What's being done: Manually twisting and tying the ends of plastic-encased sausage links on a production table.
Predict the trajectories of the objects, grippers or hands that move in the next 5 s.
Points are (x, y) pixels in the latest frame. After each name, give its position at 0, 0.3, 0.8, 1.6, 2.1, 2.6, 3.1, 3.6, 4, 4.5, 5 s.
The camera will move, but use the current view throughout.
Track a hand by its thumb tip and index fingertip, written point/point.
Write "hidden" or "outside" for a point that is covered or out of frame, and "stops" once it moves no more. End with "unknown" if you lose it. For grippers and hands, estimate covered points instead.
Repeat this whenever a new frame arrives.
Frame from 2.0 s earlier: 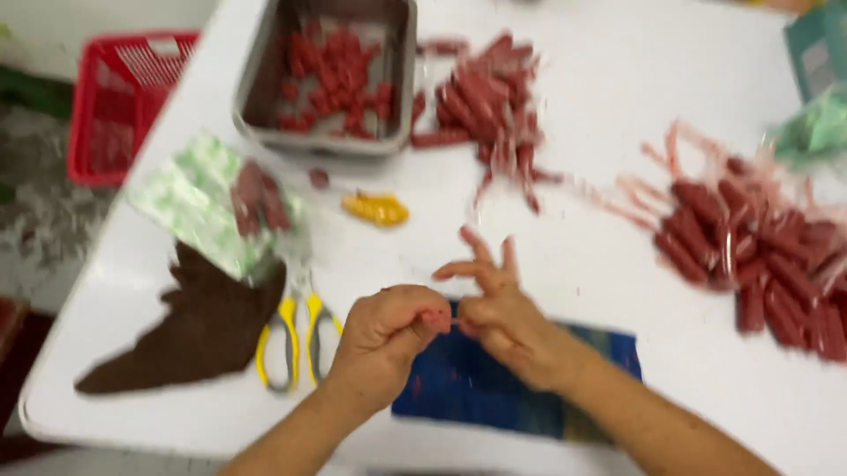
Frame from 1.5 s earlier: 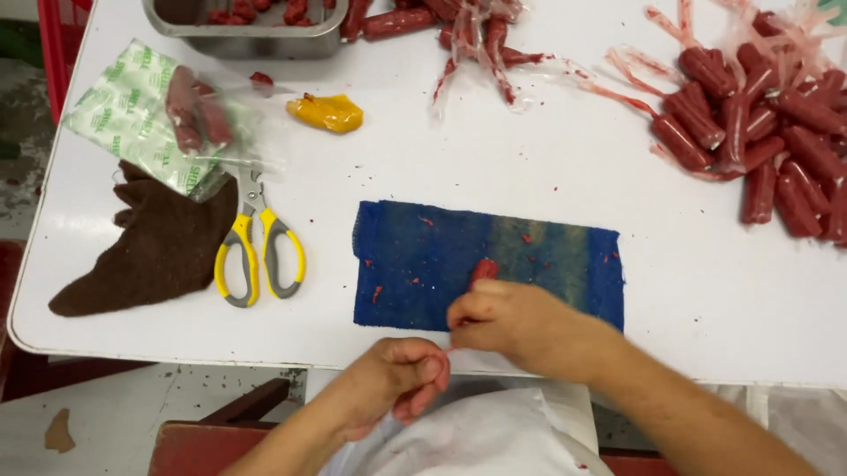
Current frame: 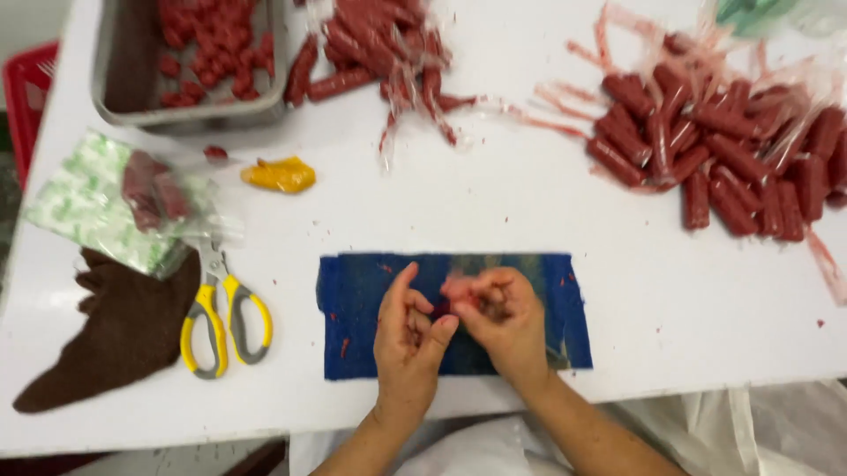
red sausage in plastic casing: (453, 299) (477, 319) (597, 187) stops
red sausage in plastic casing: hidden hidden (360, 27) (405, 296) (321, 350) (259, 365) outside outside (274, 324) (421, 422) (410, 341)
left hand: (450, 318)/(414, 271) (473, 313)/(489, 327) (358, 73)/(384, 29) (439, 292)/(426, 299) (412, 320)/(378, 335) (380, 362)/(391, 357) (253, 285)/(273, 266) (202, 213)/(222, 191) (283, 362)/(333, 357) (393, 394)/(414, 397) (444, 324)/(427, 320)
right hand: (457, 306)/(480, 287) (486, 324)/(446, 279) (638, 191)/(667, 140) (528, 244)/(538, 171) (439, 293)/(413, 292) (393, 289)/(412, 289) (178, 155)/(219, 157) (236, 236)/(236, 241) (434, 290)/(423, 312) (448, 423)/(455, 440) (459, 326)/(453, 340)

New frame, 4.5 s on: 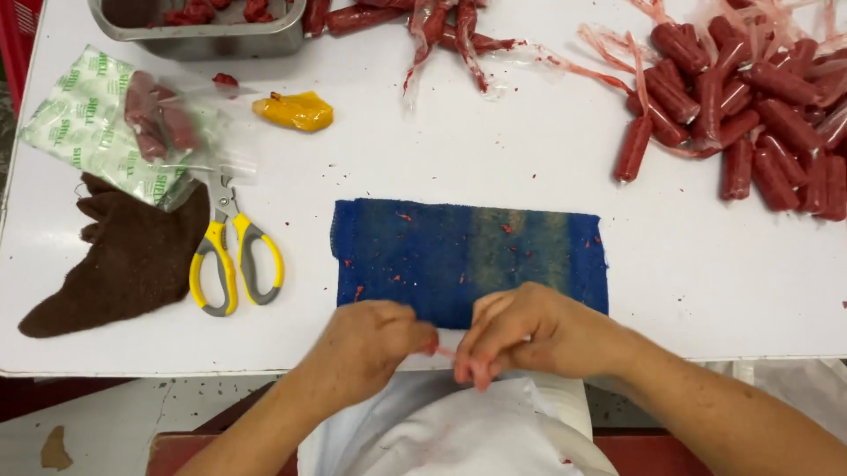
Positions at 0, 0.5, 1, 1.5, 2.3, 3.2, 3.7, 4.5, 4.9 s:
red sausage in plastic casing: (463, 360) (474, 288) (468, 264) (485, 279) outside stops
red sausage in plastic casing: hidden hidden hidden hidden (433, 88) (450, 273) (416, 277) (278, 236) (236, 131)
left hand: (410, 342)/(432, 347) (475, 272)/(456, 267) (489, 301)/(471, 278) (480, 264)/(493, 288) (451, 99)/(459, 84) (470, 286)/(459, 298) (459, 311)/(464, 251) (280, 249)/(311, 248) (248, 139)/(271, 129)
right hand: (475, 369)/(481, 386) (490, 276)/(481, 290) (489, 272)/(475, 263) (489, 275)/(468, 255) (480, 187)/(523, 88) (502, 274)/(489, 268) (420, 249)/(432, 272) outside (265, 141)/(239, 161)

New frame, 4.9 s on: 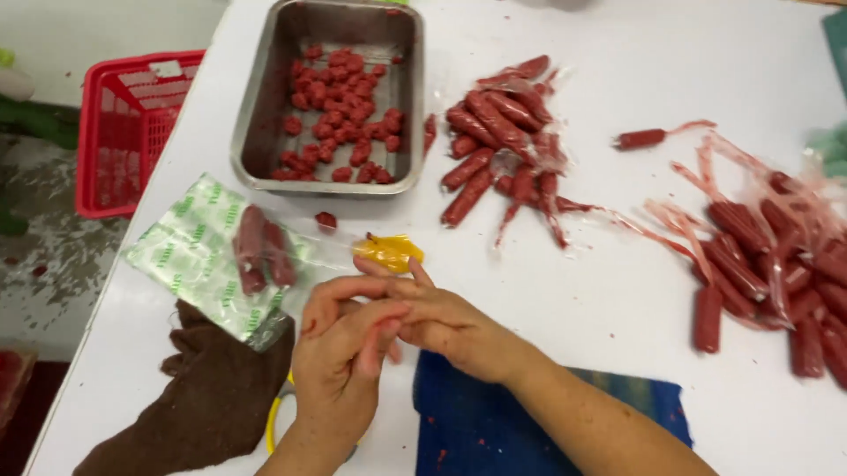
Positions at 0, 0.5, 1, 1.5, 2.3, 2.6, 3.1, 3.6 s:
red sausage in plastic casing: (390, 331) (525, 468) outside (537, 391) (552, 438) (562, 426) (597, 472) (738, 326)
red sausage in plastic casing: (467, 197) (467, 197) (467, 197) (467, 197) (467, 197) (467, 197) (467, 197) (488, 253)
left hand: (382, 321)/(400, 308) outside/(451, 464) outside (591, 458)/outside outside (594, 462)/(600, 445) (558, 380)/(563, 395) (496, 255)/(497, 252)
right hand: (403, 329)/(366, 336) outside outside (602, 449)/(598, 453) outside/(585, 462) (575, 451)/(604, 429) (607, 436)/(592, 464) (603, 397)/(574, 353)

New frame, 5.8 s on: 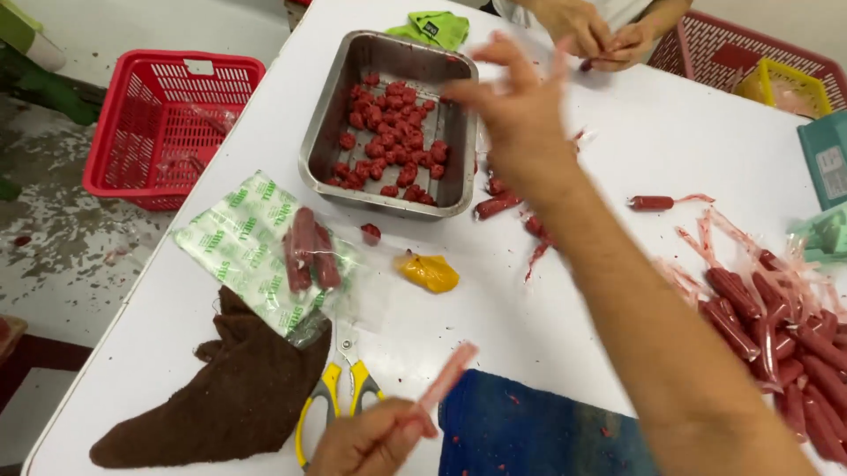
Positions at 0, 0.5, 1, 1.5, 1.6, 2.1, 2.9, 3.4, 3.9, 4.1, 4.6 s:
red sausage in plastic casing: (417, 410) (482, 363) outside outside outside outside outside (558, 423) outside outside (557, 461)
left hand: (419, 428)/(430, 435) (476, 353)/(485, 369) outside/(579, 436) outside outside outside outside outside outside outside outside/(584, 470)
right hand: (488, 113)/(468, 84) (488, 360)/(474, 383) outside outside outside outside outside (604, 474)/(596, 469) outside outside outside/(592, 467)

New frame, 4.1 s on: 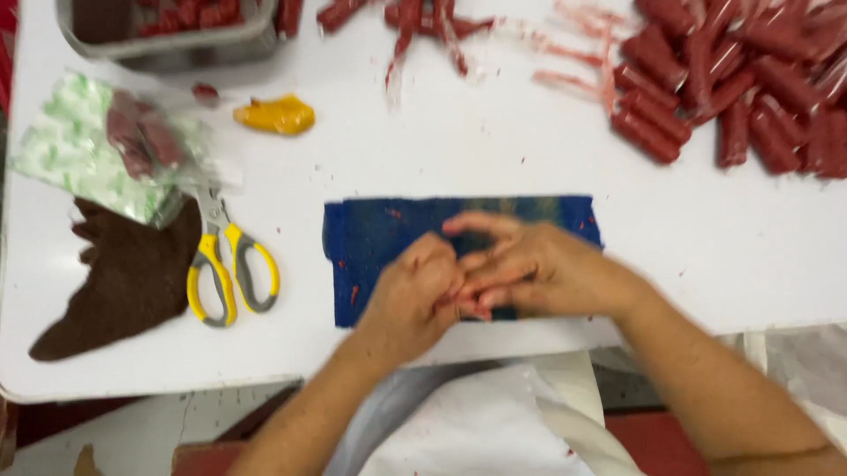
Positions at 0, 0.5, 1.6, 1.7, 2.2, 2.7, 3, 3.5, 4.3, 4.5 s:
red sausage in plastic casing: (470, 301) (455, 252) (555, 38) stops
red sausage in plastic casing: (288, 16) (288, 16) (394, 111) (429, 214) (470, 272) (414, 290) (362, 308) (183, 221) (384, 249) (455, 240)
left hand: (484, 311)/(446, 294) (454, 265)/(461, 249) (407, 78)/outside (448, 180)/(433, 113) (466, 287)/(469, 289) (448, 310)/(448, 235) (390, 321)/(415, 288) (237, 234)/(253, 235) (318, 287)/(352, 275) (318, 326)/(372, 296)
right hand: (480, 307)/(452, 291) (454, 269)/(480, 247) (483, 160)/(475, 113) (475, 118)/(451, 95) (556, 253)/(548, 184) (442, 261)/(442, 277) (410, 235)/(435, 242) (139, 19)/(159, 31) (446, 233)/(432, 256) (425, 298)/(432, 301)

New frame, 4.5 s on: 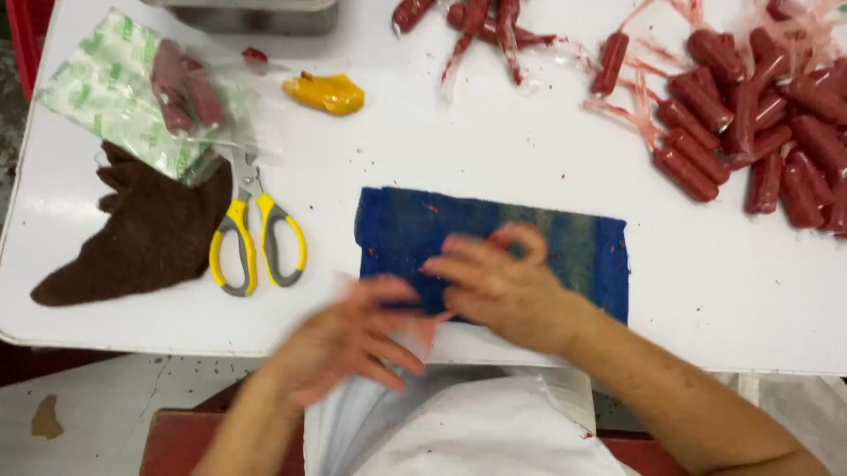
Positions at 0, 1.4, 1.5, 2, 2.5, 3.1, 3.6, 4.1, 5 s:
red sausage in plastic casing: (500, 243) (518, 306) (528, 290) (549, 316) (630, 124) stops
red sausage in plastic casing: (470, 22) (470, 22) (470, 22) (470, 22) outside (496, 214) (479, 282) (440, 262) (300, 203)
left hand: (357, 308)/(403, 286) (535, 312)/(506, 297) (534, 333)/(506, 282) (546, 250)/(567, 258) (472, 64)/(461, 34) (509, 182)/(507, 167) (505, 291)/(481, 301) (460, 270)/(462, 218) (301, 204)/(322, 212)
right hand: (452, 296)/(458, 300) (533, 303)/(516, 289) (531, 292)/(526, 280) (552, 276)/(534, 271) (610, 185)/(627, 134) (533, 135)/(511, 115) (544, 267)/(513, 258) (468, 249)/(448, 256) outside

